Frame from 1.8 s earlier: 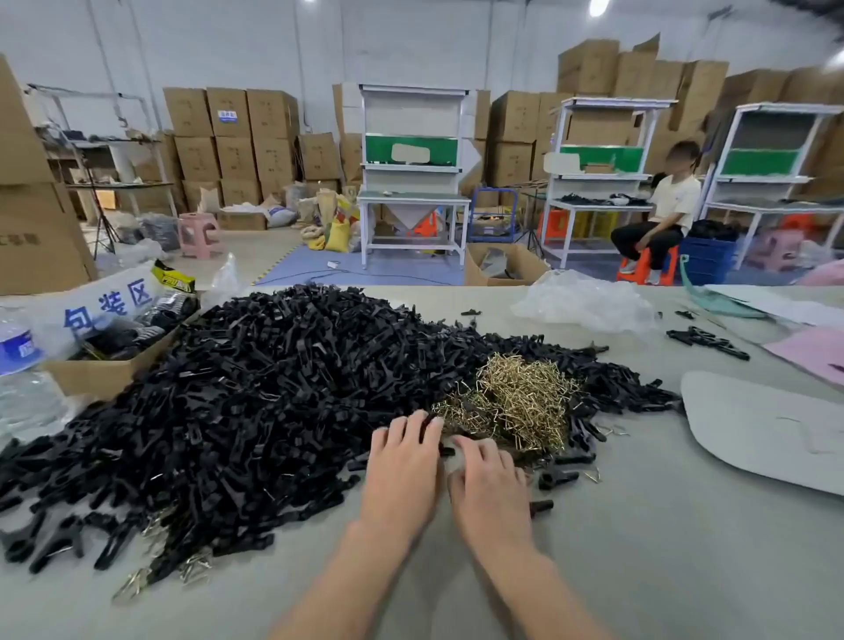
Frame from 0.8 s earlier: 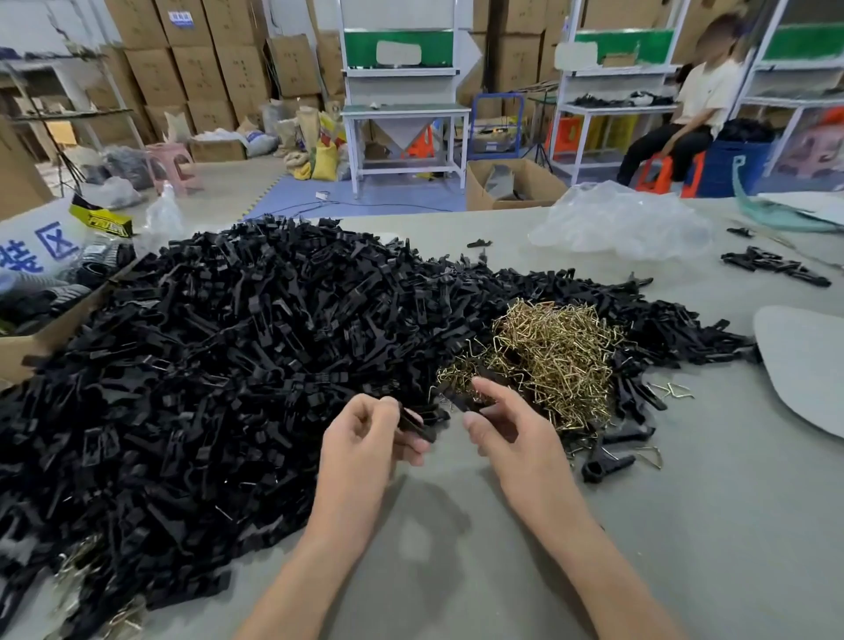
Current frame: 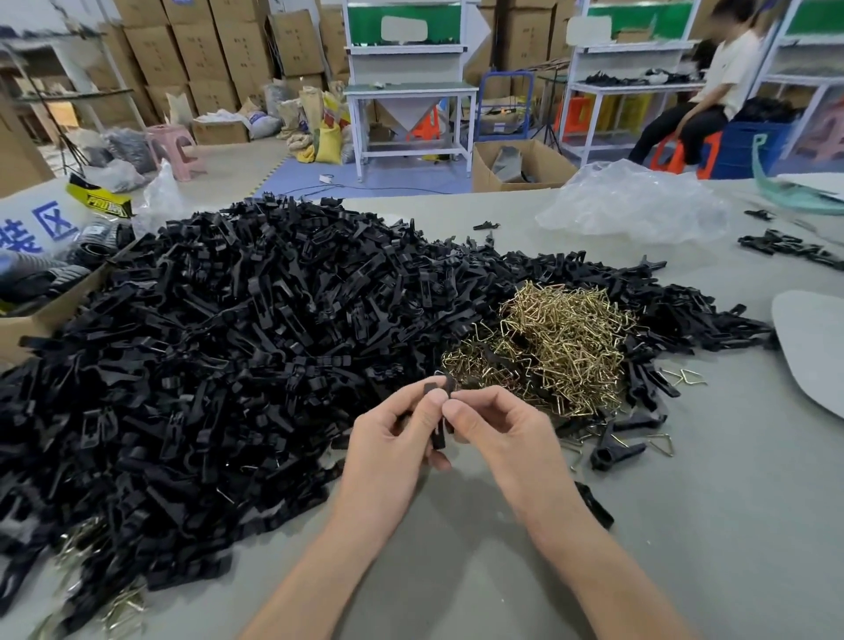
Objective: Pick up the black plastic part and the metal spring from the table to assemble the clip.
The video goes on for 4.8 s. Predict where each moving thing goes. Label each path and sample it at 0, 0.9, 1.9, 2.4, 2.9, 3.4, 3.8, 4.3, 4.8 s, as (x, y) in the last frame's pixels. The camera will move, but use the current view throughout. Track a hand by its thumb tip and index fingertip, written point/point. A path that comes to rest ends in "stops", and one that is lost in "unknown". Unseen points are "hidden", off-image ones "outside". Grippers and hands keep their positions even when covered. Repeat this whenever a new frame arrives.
black plastic clip half: (447, 393) (463, 397) (463, 399) (476, 408) (468, 434) (502, 399) (626, 342) (593, 347) (519, 363)
black plastic clip half: (437, 422) (440, 399) (446, 399) (459, 416) (463, 423) hidden hidden hidden hidden
left hand: (439, 393)/(449, 376) (444, 399)/(459, 383) (442, 402)/(454, 378) (450, 414)/(460, 408) (461, 450)/(474, 414) (495, 410)/(494, 362) (565, 373)/(548, 348) (511, 373)/(522, 355) (459, 389)/(473, 382)
right hand: (445, 407)/(449, 399) (458, 404)/(448, 382) (459, 410)/(448, 389) (456, 426)/(454, 417) (462, 434)/(453, 442) (519, 393)/(499, 382) (642, 355)/(628, 340) (609, 358)/(591, 342) (532, 368)/(517, 350)

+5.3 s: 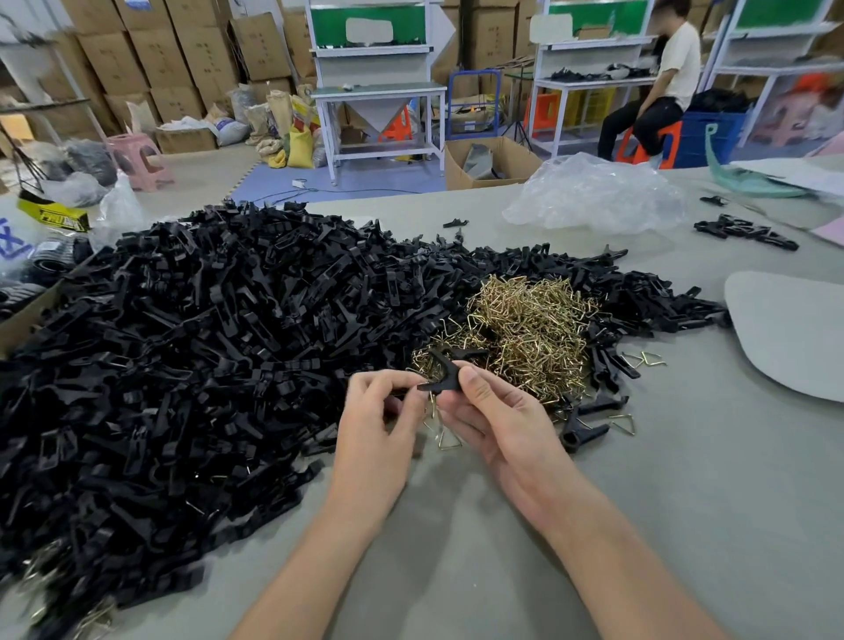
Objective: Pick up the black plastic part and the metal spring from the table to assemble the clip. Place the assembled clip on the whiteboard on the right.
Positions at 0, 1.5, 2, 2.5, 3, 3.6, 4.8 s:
black plastic clip half: (447, 375) (436, 388) (440, 385) (437, 390) (432, 382) (446, 395) (799, 346)
gold metal spring: (430, 401) (422, 385) (426, 383) (427, 390) (422, 385) (431, 402) hidden
left hand: (418, 385)/(428, 382) (417, 384)/(423, 396) (438, 403)/(428, 379) (433, 408)/(428, 391) (427, 402)/(428, 385) (446, 423)/(429, 383) (681, 375)/(678, 337)
right hand: (461, 375)/(441, 363) (451, 389)/(433, 379) (455, 390)/(443, 378) (451, 392)/(441, 382) (449, 390)/(441, 372) (463, 398)/(446, 378) (739, 346)/(752, 313)

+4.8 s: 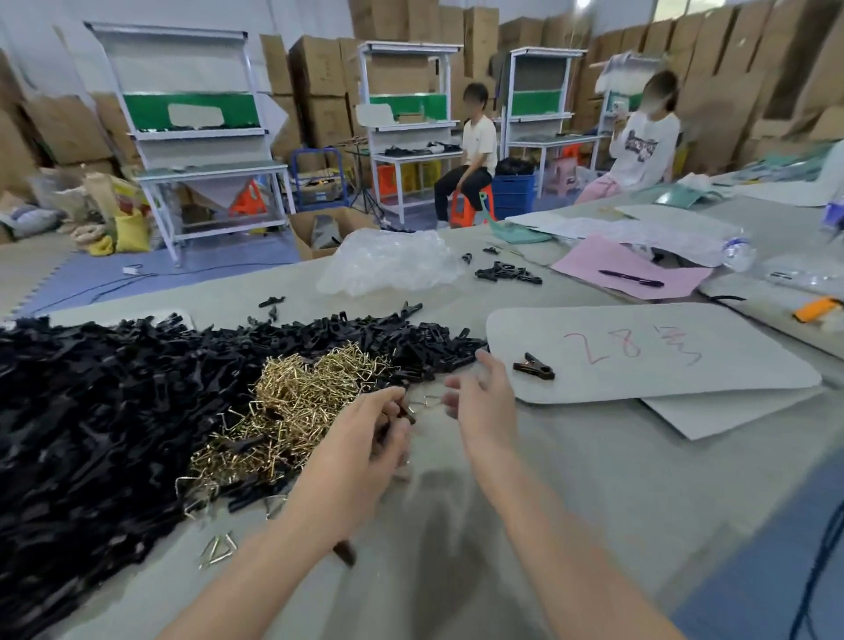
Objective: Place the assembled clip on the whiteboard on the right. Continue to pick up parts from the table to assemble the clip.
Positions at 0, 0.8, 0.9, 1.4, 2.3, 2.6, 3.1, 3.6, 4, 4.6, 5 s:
black plastic clip half: hidden (149, 520) (148, 525) (152, 508) (199, 478) (182, 482) (145, 519) (150, 512) (124, 522) (143, 529) (142, 526)
black plastic clip half: hidden hidden hidden hidden (135, 537) (105, 547) (113, 550) (110, 523) (110, 525) (132, 523) (121, 546)
left hand: (404, 422)/(406, 387) (138, 561)/(120, 540) (143, 553)/(125, 542) (126, 537)/(134, 534) (131, 564)/(117, 560) (96, 526)/(133, 516) (105, 533)/(119, 514) (102, 541)/(108, 499) (107, 548)/(107, 507) (125, 541)/(128, 533) (150, 563)/(142, 512)
right hand: (468, 379)/(476, 348) (198, 503)/(158, 487) (211, 497)/(170, 482) (155, 508)/(137, 500) (190, 486)/(181, 474) (167, 506)/(157, 493) (135, 541)/(119, 526) (139, 532)/(128, 508) (113, 545)/(102, 511) (131, 543)/(122, 534) (132, 537)/(129, 535)

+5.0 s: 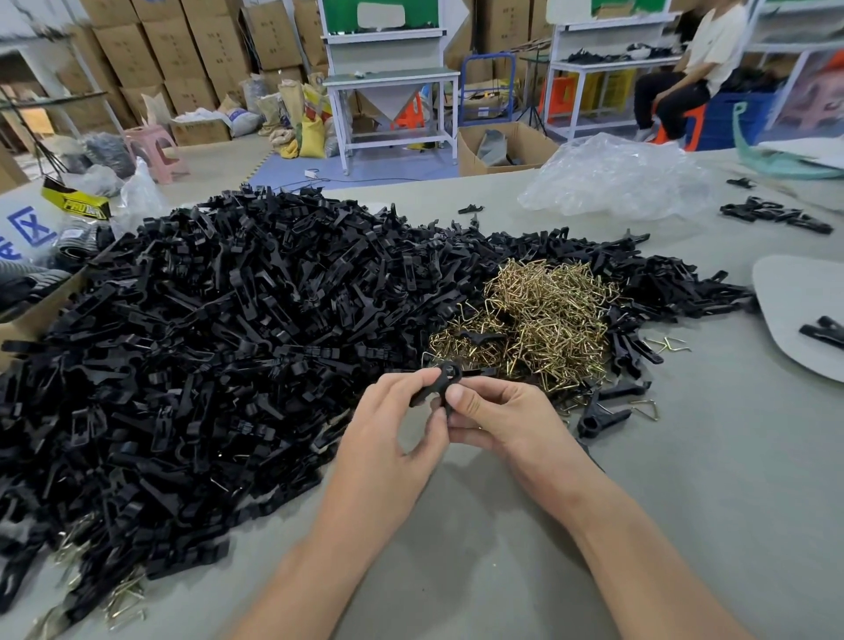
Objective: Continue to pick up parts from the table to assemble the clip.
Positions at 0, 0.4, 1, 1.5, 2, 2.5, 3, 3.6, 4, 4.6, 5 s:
black plastic clip half: (442, 381) (445, 395) (572, 326) (571, 327) (578, 325) (583, 319) (543, 327) (499, 346) (493, 350) (503, 349) (501, 350)
gold metal spring: hidden hidden hidden hidden hidden hidden (504, 342) (480, 379) (463, 364) (456, 351) (456, 363)
left hand: (442, 414)/(439, 369) (459, 425)/(445, 377) (484, 396)/(481, 367) (509, 351)/(515, 340) (519, 338)/(518, 331) (525, 314)/(530, 325) (497, 321)/(506, 332) (480, 381)/(490, 355) (455, 358)/(467, 358) (446, 346)/(459, 347) (451, 359)/(459, 362)
right hand: (445, 388)/(430, 386) (442, 399)/(436, 358) (590, 332)/(579, 325) (591, 332)/(581, 326) (599, 328)/(589, 324) (607, 324)/(593, 322) (566, 330)/(547, 326) (520, 347)/(494, 344) (517, 348)/(492, 345) (507, 357)/(512, 333) (502, 357)/(508, 337)

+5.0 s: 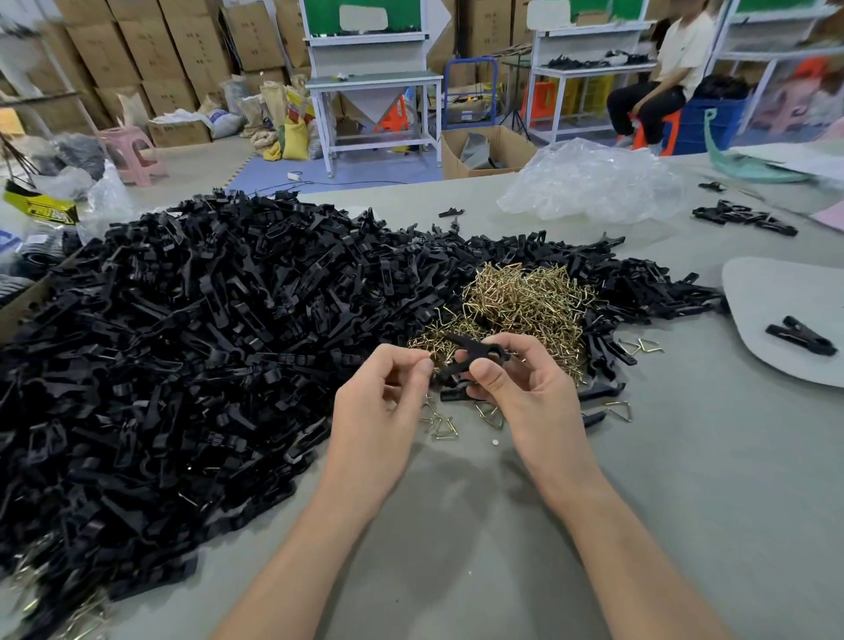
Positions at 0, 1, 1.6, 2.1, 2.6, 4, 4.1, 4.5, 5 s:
black plastic clip half: (473, 355) (459, 365) (458, 364) (455, 360) (449, 375) (439, 381) (439, 381) (446, 372) (465, 366)
gold metal spring: (430, 368) (399, 356) (428, 374) (431, 364) (426, 374) hidden hidden hidden hidden
left hand: (425, 364)/(433, 367) (384, 351)/(401, 346) (422, 362)/(427, 366) (429, 361)/(437, 374) (423, 376)/(443, 374) (467, 385)/(434, 355) (469, 385)/(439, 357) (477, 381)/(452, 355) (467, 395)/(438, 348)
right hand: (474, 361)/(480, 341) (470, 366)/(466, 356) (451, 372)/(464, 350) (453, 373)/(458, 351) (437, 383)/(448, 365) (442, 412)/(443, 384) (444, 412)/(443, 382) (452, 391)/(452, 368) (485, 359)/(466, 342)

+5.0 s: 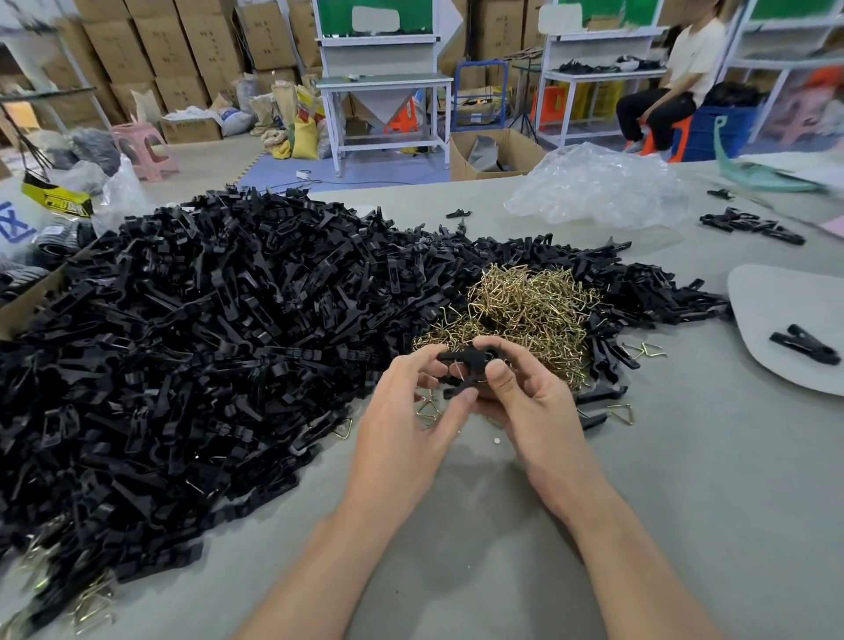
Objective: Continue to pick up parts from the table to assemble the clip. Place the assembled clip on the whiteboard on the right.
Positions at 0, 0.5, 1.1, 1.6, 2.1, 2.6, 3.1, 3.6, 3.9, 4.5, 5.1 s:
black plastic clip half: (470, 366) (539, 358) (833, 322) stops
black plastic clip half: hidden hidden hidden hidden (384, 372) (406, 376) (461, 375) (603, 337) (607, 335) (488, 361) (452, 370)
black plastic clip half: hidden hidden hidden (561, 459) (561, 459) (561, 459) (561, 459) (561, 459) (552, 453) (424, 376) (430, 371)
left hand: (471, 393)/(445, 346) (564, 391)/(548, 347) outside/(826, 245) (433, 374)/(428, 334) (344, 374)/(338, 353) (394, 380)/(394, 379) (433, 402)/(431, 364) (522, 433)/(522, 417) (581, 446)/(536, 437) (434, 383)/(429, 379) (436, 388)/(434, 368)
right hand: (491, 358)/(472, 341) (571, 369)/(557, 344) outside (481, 358)/(478, 318) (423, 390)/(398, 369) (426, 362)/(411, 337) (451, 394)/(441, 368) (607, 332)/(604, 312) (616, 328)/(612, 312) (486, 371)/(474, 346) (446, 381)/(443, 344)

